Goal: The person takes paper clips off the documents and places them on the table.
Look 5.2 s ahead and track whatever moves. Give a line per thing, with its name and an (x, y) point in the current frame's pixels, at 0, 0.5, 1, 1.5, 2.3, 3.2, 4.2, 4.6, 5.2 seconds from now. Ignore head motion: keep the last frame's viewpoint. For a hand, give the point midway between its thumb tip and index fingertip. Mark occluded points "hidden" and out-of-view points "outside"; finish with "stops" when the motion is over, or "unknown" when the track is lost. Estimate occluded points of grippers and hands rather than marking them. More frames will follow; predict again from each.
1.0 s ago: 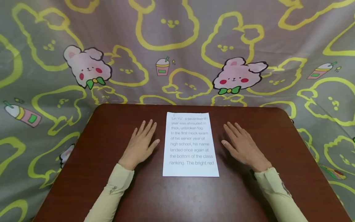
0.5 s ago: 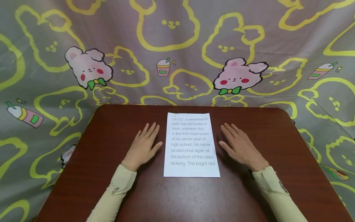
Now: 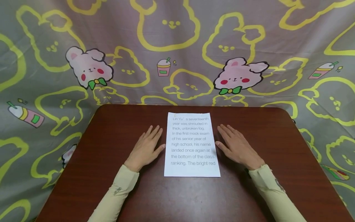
stack of printed white sheets: (191, 144) (191, 144) (191, 144) (191, 144) (191, 143) (190, 143) (190, 140) (188, 137) (185, 136)
yellow paper clip: (175, 115) (175, 115) (175, 115) (175, 115) (175, 115) (175, 115) (171, 107) (170, 101) (163, 99)
left hand: (163, 137) (166, 142) (168, 145) (168, 149) (167, 150) (166, 150) (165, 147) (164, 137) (160, 131)
right hand: (218, 136) (214, 136) (213, 137) (213, 138) (212, 139) (213, 137) (211, 133) stops

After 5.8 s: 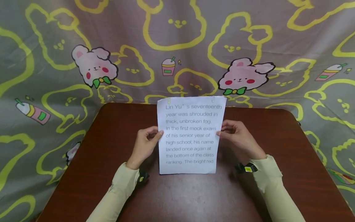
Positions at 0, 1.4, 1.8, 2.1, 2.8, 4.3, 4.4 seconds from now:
stack of printed white sheets: (190, 136) (192, 141) (192, 142) (192, 143) (192, 144) (188, 141) (188, 141)
pale pink paper clip: (212, 100) hidden hidden (218, 107) (224, 104) (237, 117) (236, 120)
yellow paper clip: (169, 101) (173, 104) (173, 104) (174, 104) (174, 105) (170, 103) (170, 102)
right hand: (215, 131) (216, 105) (214, 107) (214, 108) (220, 106) (237, 116) (236, 119)

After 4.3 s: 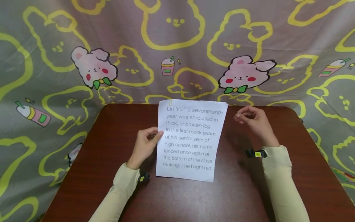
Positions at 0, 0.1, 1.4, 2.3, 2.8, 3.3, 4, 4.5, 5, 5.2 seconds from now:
pale pink paper clip: (237, 115) (237, 119) (239, 138) (240, 140) (240, 140) (240, 140) (240, 140) (240, 140) hidden hidden
right hand: (237, 115) (237, 118) (239, 139) (241, 140) (240, 135) (236, 129) (231, 116) (227, 106) (218, 99) (214, 97)

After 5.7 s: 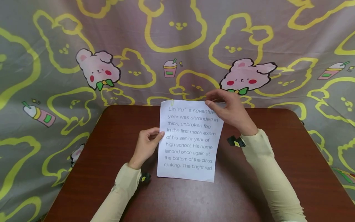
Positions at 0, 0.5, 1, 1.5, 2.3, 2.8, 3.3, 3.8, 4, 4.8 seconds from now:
yellow paper clip: (172, 103) (173, 103) (175, 105) (175, 105) (176, 105) (176, 104) (178, 100) (189, 96) (194, 96) (213, 102)
right hand: (205, 101) (193, 103) (180, 102) (172, 106) (172, 107) (173, 106) (178, 99) (188, 95) (193, 94) (213, 101)

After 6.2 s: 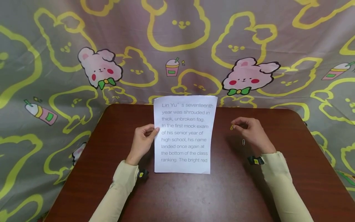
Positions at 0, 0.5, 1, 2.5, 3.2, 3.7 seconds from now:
stack of printed white sheets: (184, 135) (183, 135) (182, 135) (181, 140) (180, 145) (180, 148)
yellow paper clip: (232, 128) (233, 133) (234, 138) (235, 140) stops
left hand: (160, 128) (159, 128) (158, 128) (159, 132) (160, 136) (159, 138)
right hand: (233, 127) (234, 132) (235, 137) stops

